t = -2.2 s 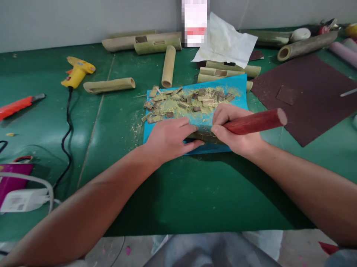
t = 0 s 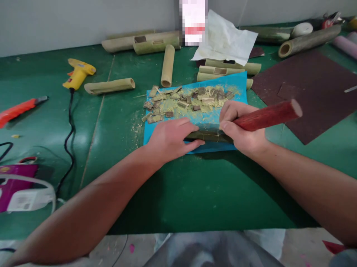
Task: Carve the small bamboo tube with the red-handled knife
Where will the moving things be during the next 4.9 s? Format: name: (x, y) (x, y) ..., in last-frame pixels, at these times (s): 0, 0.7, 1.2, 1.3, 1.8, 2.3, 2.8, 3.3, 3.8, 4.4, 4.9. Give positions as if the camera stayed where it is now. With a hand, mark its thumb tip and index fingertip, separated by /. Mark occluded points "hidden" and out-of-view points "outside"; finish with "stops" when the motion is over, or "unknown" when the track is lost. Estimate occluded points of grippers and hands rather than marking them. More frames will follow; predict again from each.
red-handled carving knife: (261, 119) (259, 117) (258, 117) (255, 118) (261, 114) (262, 116) (259, 117) (231, 174) (161, 113) (164, 114) (173, 124)
left hand: (201, 140)/(195, 132) (201, 139)/(193, 134) (201, 139)/(192, 135) (201, 139)/(191, 136) (201, 139)/(192, 134) (201, 139)/(193, 134) (204, 140)/(195, 133) (225, 181)/(221, 167) (165, 119)/(165, 109) (169, 120)/(168, 112) (191, 127)/(179, 116)
right hand: (216, 122)/(234, 131) (212, 120)/(224, 131) (209, 121)/(225, 132) (208, 123)/(225, 133) (215, 119)/(226, 132) (215, 118)/(228, 131) (213, 116)/(223, 130) (205, 140)/(212, 148) (202, 141)/(220, 127) (212, 139)/(208, 136) (223, 117)/(213, 113)

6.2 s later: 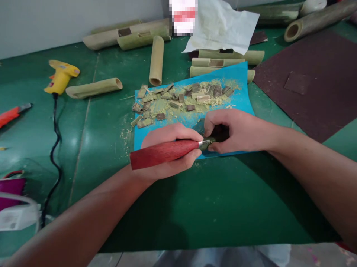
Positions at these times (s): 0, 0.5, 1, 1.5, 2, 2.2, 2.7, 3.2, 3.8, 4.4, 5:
red-handled carving knife: (169, 152) (160, 159) (167, 157) (164, 151) (164, 156) (159, 158) (161, 157) (154, 160) (159, 158) (155, 156) (146, 158)
left hand: (198, 148)/(200, 144) (191, 150)/(198, 148) (195, 149)/(202, 150) (191, 145)/(198, 145) (192, 147)/(199, 148) (189, 147)/(197, 150) (191, 147)/(197, 149) (186, 148)/(193, 153) (189, 149)/(196, 151) (188, 147)/(194, 149) (180, 147)/(187, 151)

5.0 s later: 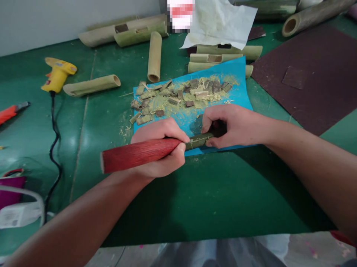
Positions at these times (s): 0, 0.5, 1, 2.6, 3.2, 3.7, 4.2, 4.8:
red-handled carving knife: (146, 152) (148, 149) (145, 148) (137, 143) (138, 142) (136, 147) (148, 155) (162, 153)
small dark green bamboo tube: (201, 140) (201, 140) (196, 141) (191, 141) (191, 140) (191, 142) (196, 142) (201, 140)
left hand: (179, 141)/(186, 145) (185, 139)/(190, 145) (183, 134)/(183, 142) (174, 129)/(177, 137) (176, 127)/(177, 135) (179, 132)/(180, 136) (189, 143)/(189, 141) (198, 147)/(196, 146)
right hand: (208, 143)/(208, 135) (209, 142)/(208, 135) (200, 144)/(201, 141) (197, 144)/(200, 143) (197, 144)/(200, 142) (195, 147)/(198, 143) (199, 147)/(199, 144) (200, 146)/(198, 144)

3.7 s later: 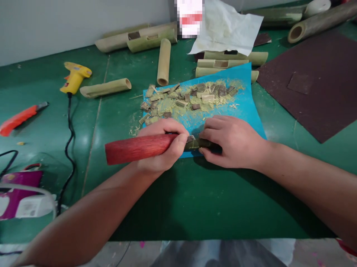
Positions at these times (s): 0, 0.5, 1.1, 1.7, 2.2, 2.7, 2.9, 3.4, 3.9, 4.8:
red-handled carving knife: (147, 147) (158, 154) (170, 153) (171, 154) (168, 150) (161, 127) (169, 128) (186, 127) (204, 103) (206, 101)
small dark green bamboo tube: (197, 143) (202, 144) (206, 142) (207, 142) (206, 140) (198, 144) stops
left hand: (186, 134)/(187, 138) (196, 144)/(196, 142) (205, 148)/(202, 147) (207, 150)/(205, 149) (202, 145)/(199, 140) (184, 123)/(187, 117) (190, 125)/(192, 110) (200, 146)/(196, 106) (149, 88)/(158, 93) (130, 83)/(159, 80)
right hand: (200, 148)/(203, 145) (204, 148)/(205, 145) (205, 148)/(203, 145) (205, 147)/(203, 144) (208, 141)/(205, 136) (205, 140)/(204, 130) (201, 137)/(198, 118) (205, 129)/(203, 122) (215, 116)/(215, 105) (215, 115)/(215, 105)

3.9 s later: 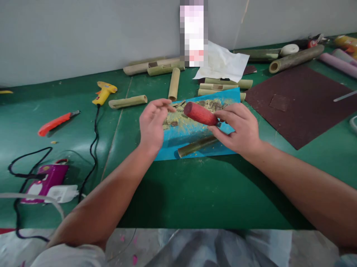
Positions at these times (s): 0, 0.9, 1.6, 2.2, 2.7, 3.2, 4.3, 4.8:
left hand: (164, 104)/(170, 107) (154, 101)/(172, 98) (143, 95)/(165, 114) (184, 123)/(163, 90) (182, 118)/(173, 99) (170, 113)/(162, 121) unknown

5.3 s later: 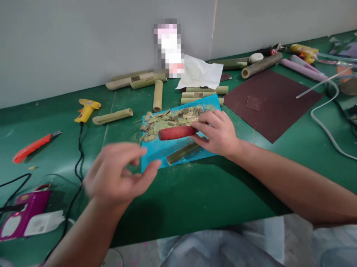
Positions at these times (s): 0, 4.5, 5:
red-handled carving knife: (179, 132) (184, 130) (185, 128)

